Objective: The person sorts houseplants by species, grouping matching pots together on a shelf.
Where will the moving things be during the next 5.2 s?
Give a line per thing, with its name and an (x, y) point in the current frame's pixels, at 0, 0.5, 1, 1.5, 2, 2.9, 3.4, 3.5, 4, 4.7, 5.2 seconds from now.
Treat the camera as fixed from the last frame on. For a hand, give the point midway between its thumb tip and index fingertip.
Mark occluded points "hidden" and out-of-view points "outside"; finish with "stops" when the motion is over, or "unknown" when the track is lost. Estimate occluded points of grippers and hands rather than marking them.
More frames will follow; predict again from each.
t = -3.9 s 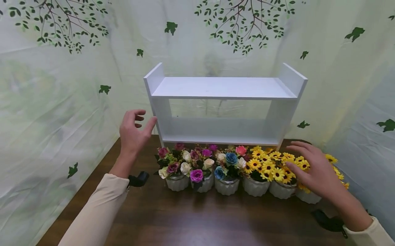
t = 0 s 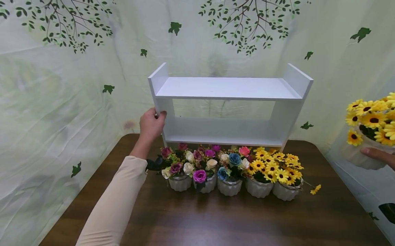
yellow sunflowers in white ribbed pot: hidden (355, 88) (280, 62) (220, 55) (187, 55) (174, 59) stops

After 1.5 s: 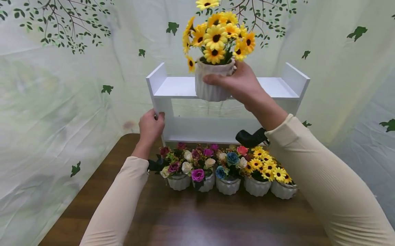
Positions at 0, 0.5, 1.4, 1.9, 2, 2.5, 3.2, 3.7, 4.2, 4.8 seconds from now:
yellow sunflowers in white ribbed pot: (216, 55) (183, 55) (171, 59) stops
right hand: (204, 69) (175, 66) (165, 69) (172, 72) (173, 74) (224, 133) (336, 176) (297, 186) (284, 179) (277, 174)

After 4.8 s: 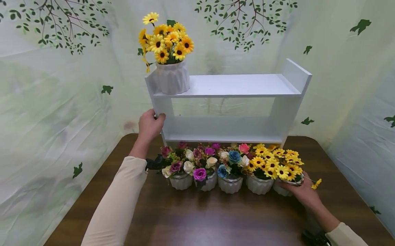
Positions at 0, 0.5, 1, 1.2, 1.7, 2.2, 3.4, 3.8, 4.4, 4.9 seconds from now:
yellow sunflowers in white pot with twine: (289, 173) (300, 174) (318, 176) (325, 174) (337, 163) (338, 136) (277, 52) (244, 46) (226, 50) (225, 56)
right hand: (279, 172) (294, 175) (313, 177) (319, 172) (333, 162) (330, 139) (273, 64) (242, 56) (224, 60) (223, 65)

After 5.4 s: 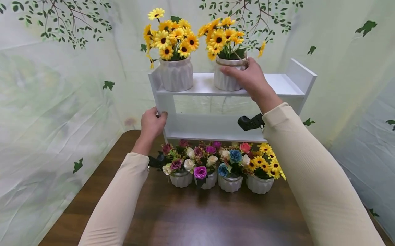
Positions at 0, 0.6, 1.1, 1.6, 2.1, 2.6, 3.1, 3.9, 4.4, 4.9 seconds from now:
yellow sunflowers in white ribbed pot: (262, 170) (262, 170) (262, 170) (262, 170) (262, 170) (262, 170) (260, 170) (283, 167) (321, 145) (339, 105)
right hand: (226, 63) (244, 79) (278, 150) (290, 173) (272, 177) (262, 176) (250, 171) (274, 167) (307, 147) (328, 107)

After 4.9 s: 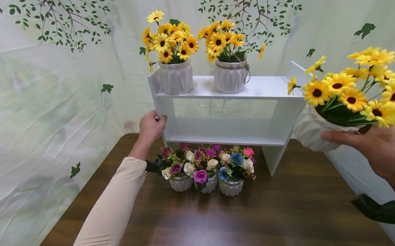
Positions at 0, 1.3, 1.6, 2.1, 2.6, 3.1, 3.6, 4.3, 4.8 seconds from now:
yellow sunflowers in white ribbed pot: (341, 107) (279, 52) (280, 53) stops
right hand: (329, 110) (266, 60) (267, 59) (267, 61) (284, 56) (283, 80) (261, 170) (238, 179) (227, 178)

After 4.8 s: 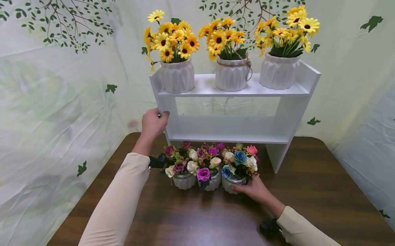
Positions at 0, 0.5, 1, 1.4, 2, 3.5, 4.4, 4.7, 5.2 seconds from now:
blue, cream and pink roses in white pot: (237, 169) (254, 167) (283, 155) (278, 132) (244, 118) (191, 115) stops
right hand: (230, 176) (246, 172) (275, 160) (271, 138) (235, 125) (184, 118) (200, 123) (224, 150) (223, 179)

